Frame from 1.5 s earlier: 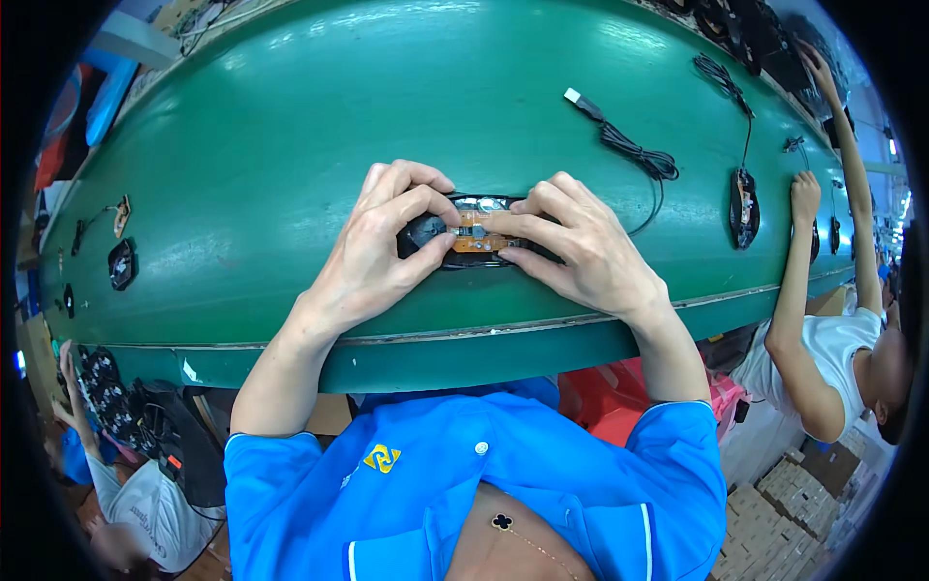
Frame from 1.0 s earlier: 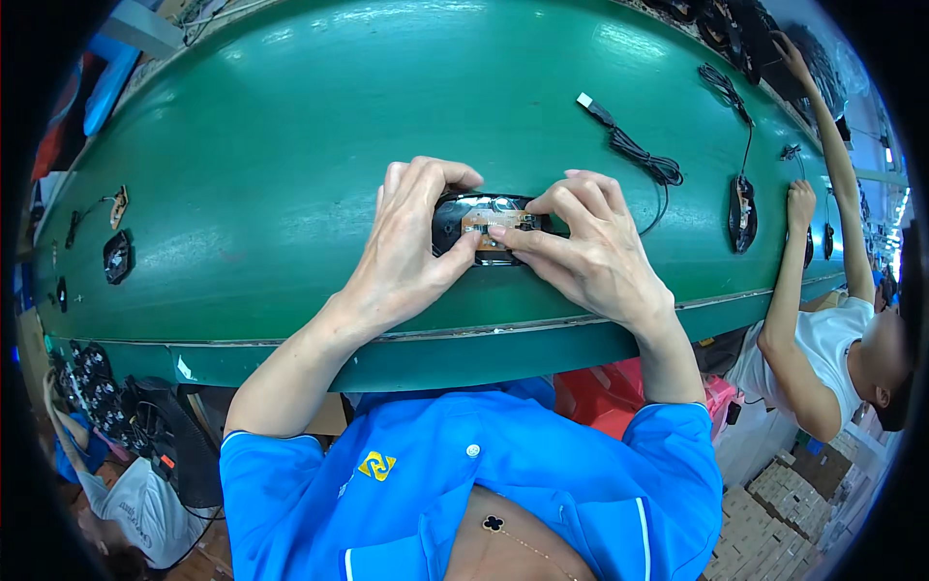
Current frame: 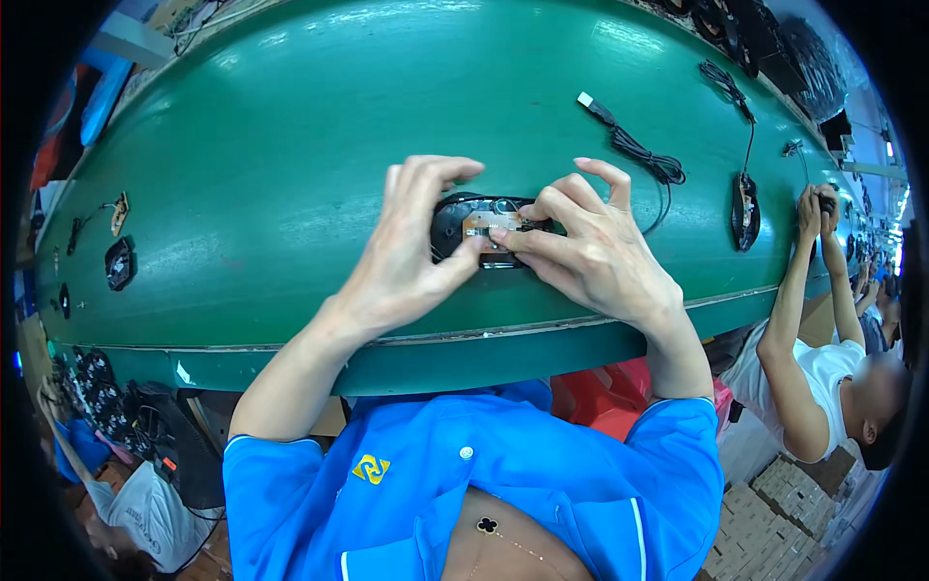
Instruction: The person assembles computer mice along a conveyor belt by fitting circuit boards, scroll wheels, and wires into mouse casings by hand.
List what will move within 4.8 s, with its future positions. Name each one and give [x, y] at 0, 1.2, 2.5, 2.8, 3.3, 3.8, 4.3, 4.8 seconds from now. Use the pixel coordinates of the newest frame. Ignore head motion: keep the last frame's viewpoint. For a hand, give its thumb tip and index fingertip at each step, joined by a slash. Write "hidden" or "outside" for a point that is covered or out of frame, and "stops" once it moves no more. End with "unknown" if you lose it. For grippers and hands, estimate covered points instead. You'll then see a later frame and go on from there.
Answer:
open black wired mouse with circuit board: [488, 231] [497, 231] [471, 239] [475, 239] [468, 251] [461, 248] [482, 243] [480, 245]
left hand: [464, 240]/[473, 177] [494, 260]/[510, 224] [461, 276]/[475, 234] [462, 275]/[479, 234] [457, 286]/[472, 241] [454, 285]/[467, 241] [476, 276]/[484, 230] [474, 279]/[482, 233]
right hand: [534, 255]/[503, 234] [560, 223]/[564, 195] [520, 232]/[543, 232] [513, 228]/[534, 217] [506, 246]/[524, 232] [514, 247]/[531, 240] [543, 237]/[557, 236] [546, 238]/[560, 238]

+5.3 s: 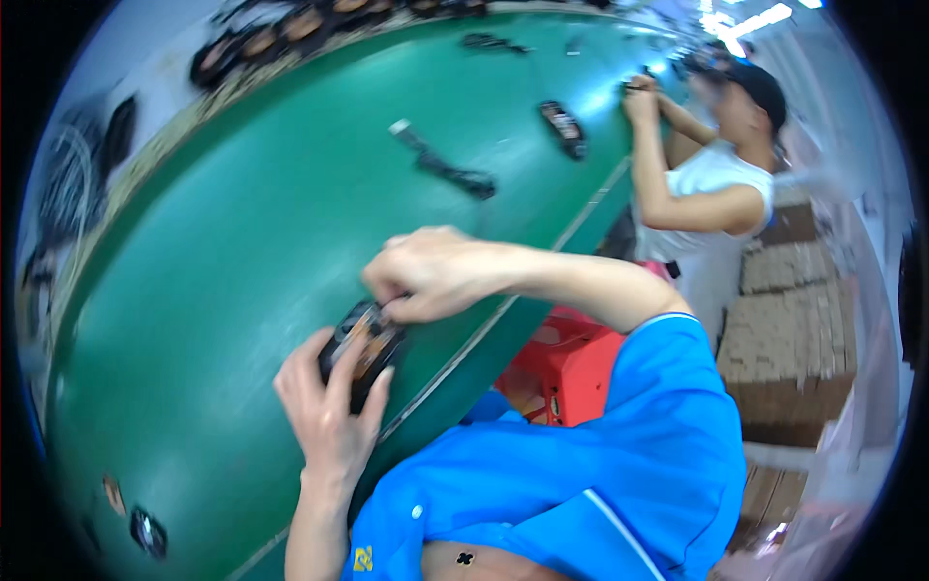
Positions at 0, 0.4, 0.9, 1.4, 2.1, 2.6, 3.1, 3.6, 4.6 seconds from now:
open black wired mouse with circuit board: [363, 349] [363, 347] [361, 353] [360, 347] [356, 338] [359, 332] [364, 331] [378, 339] [412, 247]
left hand: [388, 382]/[369, 344] [373, 380]/[356, 339] [373, 394]/[358, 346] [374, 389]/[359, 340] [369, 372]/[347, 326] [366, 365]/[349, 318] [369, 358]/[348, 309] [379, 373]/[357, 313] [396, 254]/[372, 221]
right hand: [398, 310]/[404, 302] [394, 306]/[396, 299] [393, 314]/[389, 312] [393, 309]/[386, 310] [367, 295]/[357, 293] [376, 289]/[368, 288] [369, 279]/[362, 278] [358, 275]/[349, 279] [362, 165]/[354, 158]

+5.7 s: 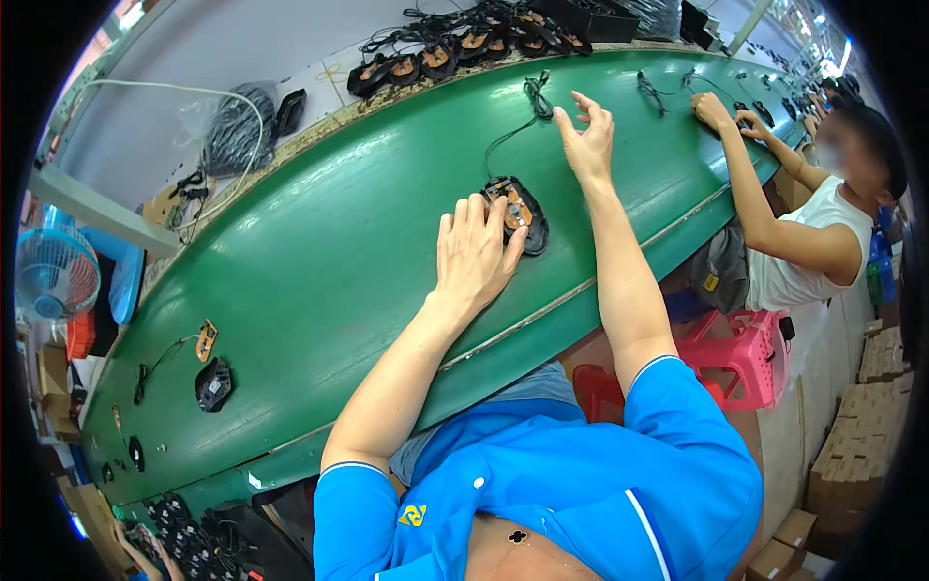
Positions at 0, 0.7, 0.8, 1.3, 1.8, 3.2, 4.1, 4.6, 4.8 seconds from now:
black mouse bottom casing: [213, 385] [213, 385] [213, 385] [222, 378] [346, 319] [387, 301] stops
orange and green circuit board with USB cable: [206, 341] [206, 341] [206, 341] [206, 341] [206, 341] [289, 259] [362, 193] [337, 254] [361, 268]
left hand: [519, 231]/[498, 204] [416, 239]/[401, 210] [315, 277]/[292, 253] [245, 389]/[212, 365] [381, 332]/[341, 276] [275, 264]/[276, 244] [352, 182]/[415, 194] [328, 245]/[376, 236] [386, 290]/[387, 265]
right hand: [555, 115]/[570, 98] [547, 117]/[542, 96] [485, 187]/[470, 173] [421, 336]/[396, 343] [407, 300]/[387, 297] [374, 261]/[360, 230] [454, 198]/[443, 197] [428, 267]/[414, 266] [432, 270]/[417, 268]

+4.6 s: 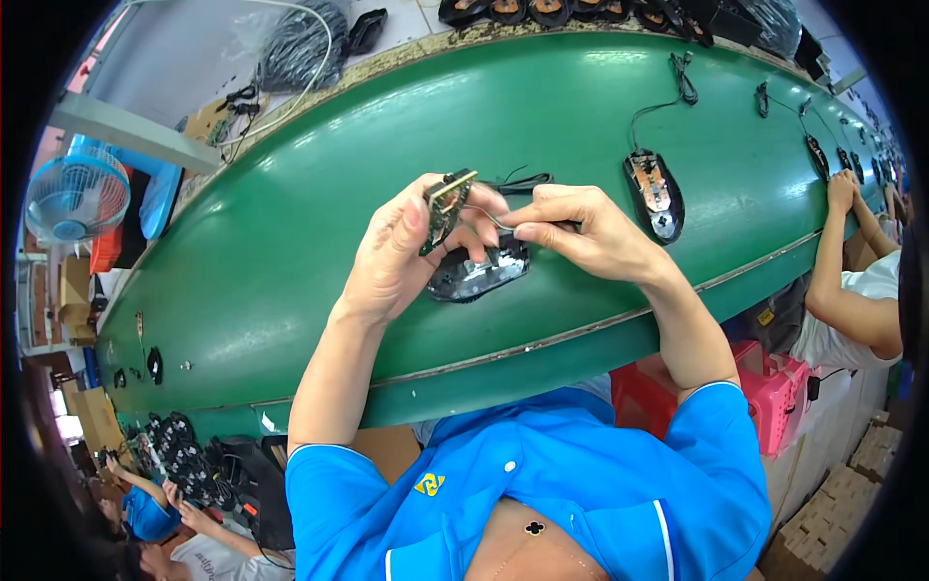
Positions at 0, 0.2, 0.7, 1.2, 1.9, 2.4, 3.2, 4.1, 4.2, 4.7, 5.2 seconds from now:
black mouse bottom casing: [480, 270] [480, 270] [498, 254] [505, 248] [500, 242] [502, 246] [504, 242] [516, 245] [517, 246] [525, 246] [461, 272]
orange and green circuit board with USB cable: [446, 211] [465, 229] [502, 249] [508, 244] [505, 239] [505, 241] [510, 233] [521, 239] [524, 239] [531, 240] [467, 267]
left hand: [422, 187]/[478, 186] [478, 252]/[480, 220] [504, 281]/[499, 233] [507, 282]/[506, 230] [526, 269]/[519, 200] [531, 274]/[523, 192] [509, 264]/[510, 220] [518, 262]/[518, 233] [516, 262]/[518, 233] [523, 265]/[529, 234] [459, 294]/[468, 262]
right hand: [525, 232]/[508, 225] [527, 235]/[509, 228] [545, 242]/[536, 240] [549, 242]/[546, 241] [545, 256]/[537, 227] [544, 270]/[527, 228] [547, 260]/[534, 226] [553, 263]/[542, 231] [555, 260]/[546, 228] [568, 266]/[562, 232] [518, 284]/[508, 255]

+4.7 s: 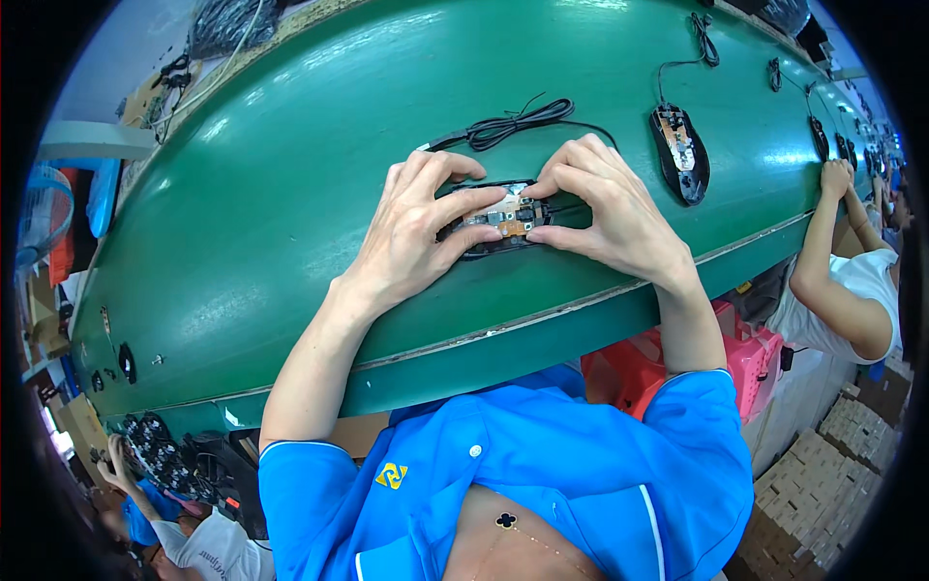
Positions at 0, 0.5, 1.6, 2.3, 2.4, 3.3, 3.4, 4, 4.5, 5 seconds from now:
black mouse bottom casing: [493, 219] [411, 253] [417, 249] [425, 247] [415, 249] [441, 246] [443, 246] [450, 246] [458, 245] [461, 242]
orange and green circuit board with USB cable: [501, 216] [423, 250] [420, 247] [428, 245] [427, 244] [444, 240] [448, 241] [461, 240] [464, 238] [469, 236]
left hand: [491, 235]/[497, 200] [418, 271]/[426, 233] [420, 260]/[419, 201] [428, 254]/[424, 204] [429, 265]/[431, 222] [457, 274]/[460, 233] [458, 274]/[461, 233] [449, 269]/[452, 229] [452, 275]/[461, 231] [450, 275]/[460, 230]
right hand: [543, 235]/[537, 198] [485, 257]/[473, 225] [494, 252]/[452, 240] [491, 243]/[461, 238] [490, 245]/[458, 235] [516, 201]/[495, 147] [532, 171]/[526, 129] [488, 224]/[495, 214] [495, 231]/[499, 221] [494, 232]/[493, 223]

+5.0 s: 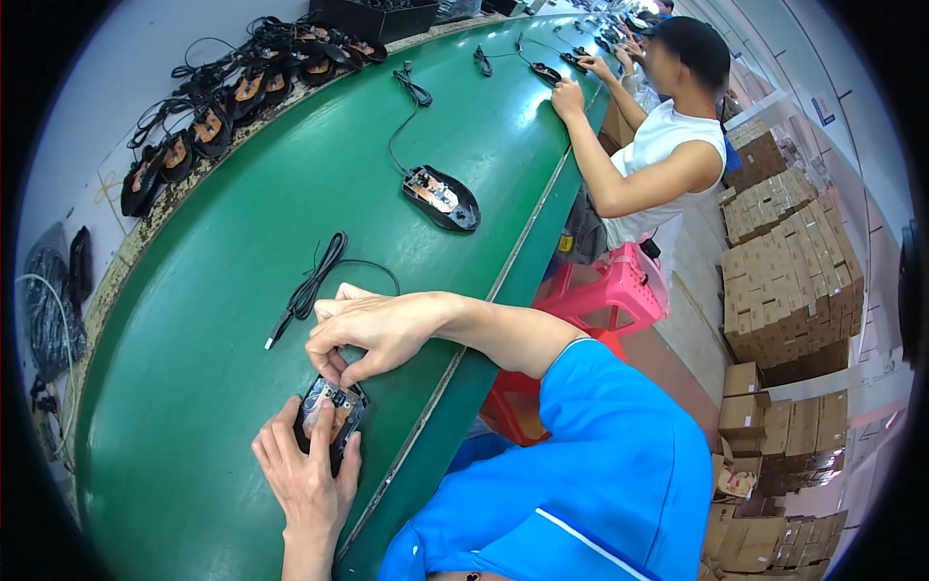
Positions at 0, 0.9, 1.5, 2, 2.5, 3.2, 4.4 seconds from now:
black mouse bottom casing: [330, 420] [285, 419] [327, 406] [360, 333] [369, 332] stops
orange and green circuit board with USB cable: [331, 411] [286, 410] [320, 395] [354, 325] [360, 320] stops
left hand: [348, 440]/[325, 403] [307, 425]/[274, 400] [354, 425]/[308, 382] [372, 346]/[335, 312] [358, 355]/[329, 327] [305, 469]/[299, 453] [224, 457]/[211, 449]
right hand: [350, 384]/[344, 379] [324, 267]/[330, 241] [253, 225]/[250, 208] [309, 209]/[296, 197] [330, 182]/[318, 171] [313, 272]/[286, 263] [393, 558]/[384, 561]

